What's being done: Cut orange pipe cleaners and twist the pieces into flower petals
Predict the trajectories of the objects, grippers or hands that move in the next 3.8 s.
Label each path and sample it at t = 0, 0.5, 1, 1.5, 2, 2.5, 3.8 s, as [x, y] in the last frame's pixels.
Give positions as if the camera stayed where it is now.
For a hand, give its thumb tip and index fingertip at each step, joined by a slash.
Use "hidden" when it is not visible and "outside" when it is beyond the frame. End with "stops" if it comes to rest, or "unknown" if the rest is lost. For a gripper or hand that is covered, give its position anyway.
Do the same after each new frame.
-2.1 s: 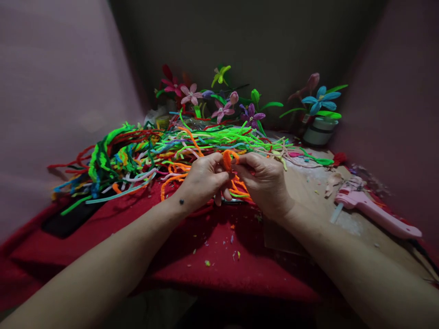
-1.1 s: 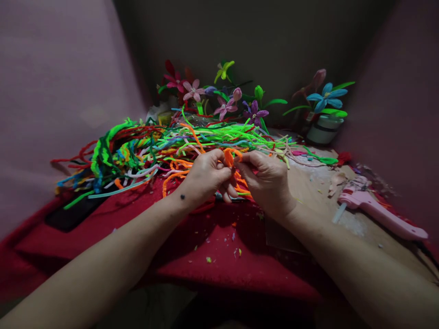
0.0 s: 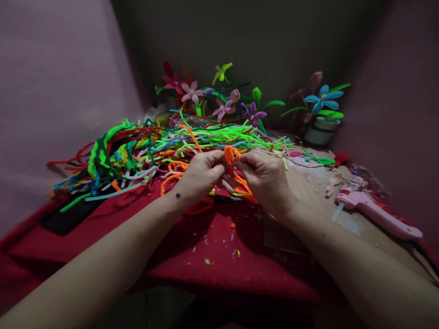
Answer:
orange pipe cleaner petal: [230, 156] [234, 167] [238, 170] [237, 173] [242, 167] [238, 155] [237, 159]
left hand: [229, 173]/[242, 165] [236, 179]/[237, 177] [234, 190]/[233, 189] [215, 189]/[217, 189] [239, 173]/[233, 179] [240, 168]/[234, 172] [234, 171]/[234, 175]
right hand: [238, 163]/[236, 170] [232, 158]/[234, 162] [235, 158]/[242, 167] [236, 161]/[245, 167] [239, 157]/[250, 165] [236, 164]/[241, 169] [238, 171]/[242, 174]

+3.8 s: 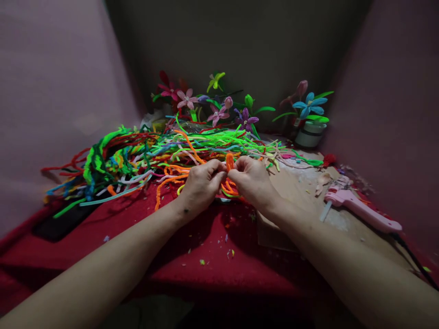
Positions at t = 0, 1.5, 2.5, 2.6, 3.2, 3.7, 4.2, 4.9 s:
orange pipe cleaner petal: [230, 162] [220, 170] [220, 176] [221, 177] [229, 162] [231, 157] [231, 158] [222, 163]
left hand: [227, 173]/[228, 177] [229, 170]/[223, 173] [226, 162]/[220, 172] [226, 166]/[222, 175] [228, 170]/[223, 175] [225, 169]/[223, 174] [227, 162]/[223, 167] [232, 168]/[228, 170]
right hand: [230, 173]/[235, 176] [217, 180]/[226, 186] [214, 179]/[225, 186] [212, 181]/[227, 186] [224, 166]/[234, 177] [226, 160]/[232, 174] [224, 165]/[231, 175] [218, 179]/[231, 184]

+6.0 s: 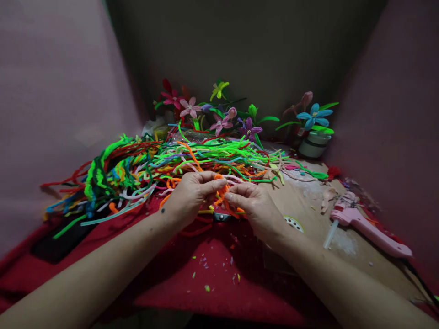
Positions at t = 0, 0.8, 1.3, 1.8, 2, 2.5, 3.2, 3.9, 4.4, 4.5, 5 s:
orange pipe cleaner petal: [223, 190] [237, 176] [240, 177] [243, 175] [248, 171] [246, 174] [233, 179] [224, 190] [221, 202] stops
left hand: [230, 182]/[224, 192] [230, 185]/[228, 185] [245, 197]/[238, 206] [242, 208]/[229, 220] [235, 204]/[224, 214] [245, 209]/[234, 214] [231, 189]/[225, 194] [227, 188]/[229, 184] [228, 192]/[226, 199] [228, 192]/[225, 201] [228, 195]/[221, 205]
right hand: [224, 195]/[228, 206] [230, 182]/[231, 190] [234, 184]/[237, 193] [238, 179]/[243, 192] [241, 175]/[247, 189] [239, 177]/[245, 192] [230, 185]/[234, 199] [222, 199]/[226, 209] [216, 212]/[222, 218] stops

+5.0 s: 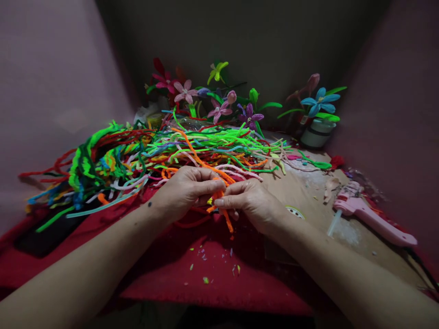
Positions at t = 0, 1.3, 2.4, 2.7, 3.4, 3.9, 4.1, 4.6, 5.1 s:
orange pipe cleaner petal: [219, 193] [219, 183] [234, 170] [245, 162] [241, 165] [237, 166] [237, 165] [237, 167] [236, 170]
red-handled scissors: [215, 211] [215, 211] [215, 211] [216, 208] [214, 179] [215, 180] stops
left hand: [227, 184]/[220, 195] [222, 173]/[214, 184] [208, 194]/[210, 196] [206, 208]/[203, 211] [190, 189]/[210, 170] [190, 187]/[210, 170] [190, 188]/[210, 170] [190, 190]/[208, 172] [193, 192]/[209, 175]
right hand: [214, 204]/[222, 212] [226, 187]/[228, 195] [248, 174]/[253, 184] [257, 167]/[264, 174] [253, 170]/[254, 178] [250, 174]/[250, 180] [248, 174]/[248, 178] stops

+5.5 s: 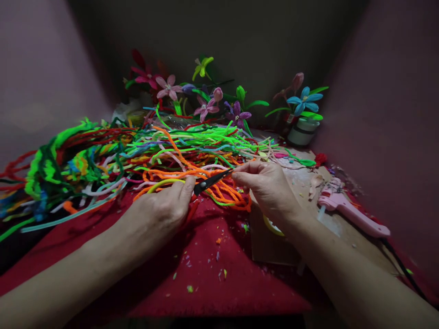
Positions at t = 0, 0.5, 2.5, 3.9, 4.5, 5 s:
orange pipe cleaner petal: [220, 172] [224, 170] [226, 161] [215, 194] stops
red-handled scissors: [199, 188] [194, 176] [211, 215] stops
left hand: [172, 199]/[193, 179] [174, 193]/[192, 172] [205, 199]/[215, 185] [223, 179]/[216, 188] [222, 188]/[214, 197] [224, 182]/[216, 189]
right hand: [232, 176]/[233, 178] [236, 174]/[235, 175] [236, 170]/[238, 171] [211, 204]/[219, 210] [214, 204]/[224, 213] [212, 209]/[225, 218]

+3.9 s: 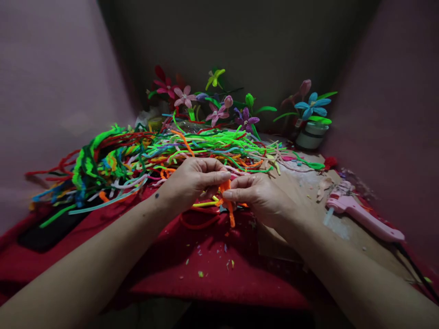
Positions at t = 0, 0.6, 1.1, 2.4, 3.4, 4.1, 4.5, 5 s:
orange pipe cleaner petal: [226, 187] [227, 190] [227, 189] [234, 177] [231, 180] [226, 189] [231, 180] [230, 180]
left hand: [233, 174]/[226, 182] [231, 183]/[224, 190] [234, 177]/[227, 184] [233, 190]/[223, 194] [236, 184]/[232, 184] [230, 177]/[227, 188] [230, 180]/[226, 184] [236, 183]/[236, 180]
right hand: [222, 196]/[229, 202] [224, 197]/[233, 206] [222, 201]/[234, 209] [227, 183]/[236, 194] [229, 193]/[238, 198] [224, 198]/[234, 208] [226, 190]/[234, 199] [228, 193]/[234, 200]

